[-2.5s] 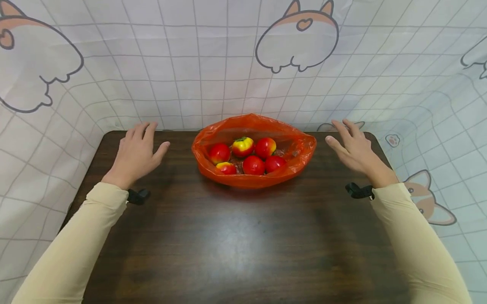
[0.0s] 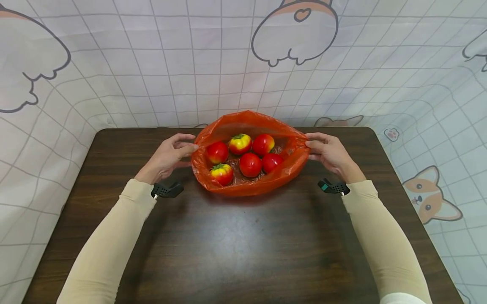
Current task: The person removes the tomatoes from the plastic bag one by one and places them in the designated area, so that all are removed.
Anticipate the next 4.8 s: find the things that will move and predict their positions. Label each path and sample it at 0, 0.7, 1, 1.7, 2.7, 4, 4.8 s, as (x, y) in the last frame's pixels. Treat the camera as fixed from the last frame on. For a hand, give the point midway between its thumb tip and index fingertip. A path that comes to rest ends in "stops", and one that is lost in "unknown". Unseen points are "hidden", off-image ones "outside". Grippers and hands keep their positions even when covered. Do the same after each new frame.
orange-red plastic bag: (250, 155) (245, 156) (241, 158) (231, 166) (215, 190) (213, 199) (213, 203)
deep red tomato: (272, 164) (270, 165) (267, 167) (259, 177) (245, 199) (244, 208) (244, 208)
red tomato: (263, 144) (262, 145) (258, 147) (250, 156) (236, 176) (240, 186) (240, 186)
red tomato with yellow patch: (250, 165) (247, 165) (244, 167) (235, 176) (220, 196) (217, 207) (217, 207)
left hand: (198, 144) (191, 147) (186, 149) (176, 159) (157, 178) (159, 182) (160, 182)
right hand: (301, 140) (300, 142) (297, 145) (289, 154) (277, 177) (264, 181) (244, 202)

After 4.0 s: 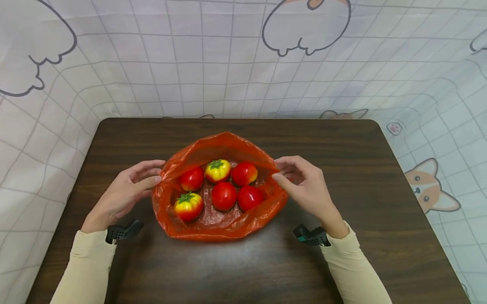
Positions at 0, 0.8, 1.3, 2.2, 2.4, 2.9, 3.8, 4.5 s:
deep red tomato: (250, 198) (250, 198) (250, 198) (249, 203) (249, 202) (253, 196) (284, 167) (297, 159)
right hand: (273, 171) (251, 193) (250, 193) (248, 203) (249, 200) (254, 194) (286, 166) (299, 157)

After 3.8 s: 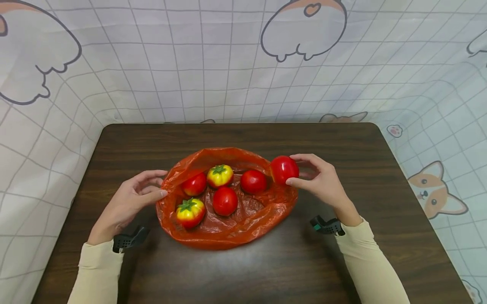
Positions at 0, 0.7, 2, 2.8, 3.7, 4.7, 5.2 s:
deep red tomato: (285, 170) (298, 162) (295, 168) stops
right hand: (287, 169) (299, 159) (295, 164) (299, 160) (264, 173) (251, 177) (253, 178)

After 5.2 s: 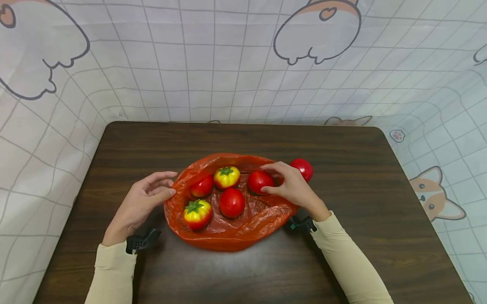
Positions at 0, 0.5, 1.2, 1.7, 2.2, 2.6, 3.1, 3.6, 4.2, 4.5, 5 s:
red tomato: (260, 182) (260, 184) (262, 183) (273, 177) (282, 172) (297, 167) (316, 159) (326, 159) (329, 165) (328, 168) (325, 171)
right hand: (260, 179) (260, 181) (264, 181) (274, 177) (285, 171) (299, 165) (317, 158) (326, 159) (328, 164) (327, 167) (323, 170)

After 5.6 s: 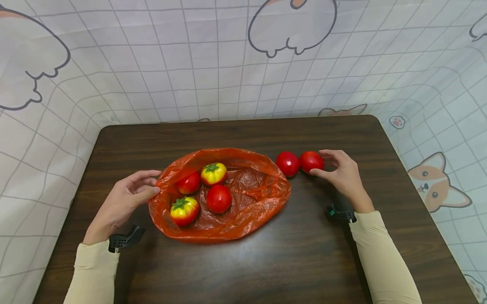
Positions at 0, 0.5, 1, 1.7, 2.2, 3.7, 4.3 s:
right hand: (312, 161) (313, 159) (297, 160) (258, 166) (238, 175) (222, 194) (221, 198)

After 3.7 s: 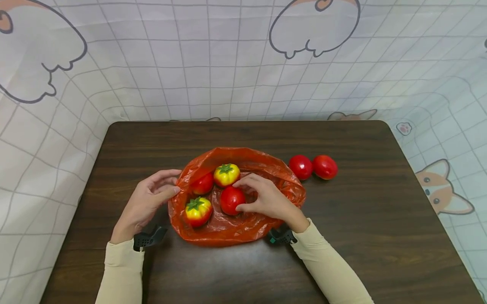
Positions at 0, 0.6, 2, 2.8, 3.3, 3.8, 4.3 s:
red tomato with yellow patch: (232, 200) (231, 202) (247, 191) (275, 177) (297, 169) (319, 161) (334, 157)
right hand: (235, 197) (234, 200) (252, 190) (281, 177) (303, 170) (324, 163) (339, 157)

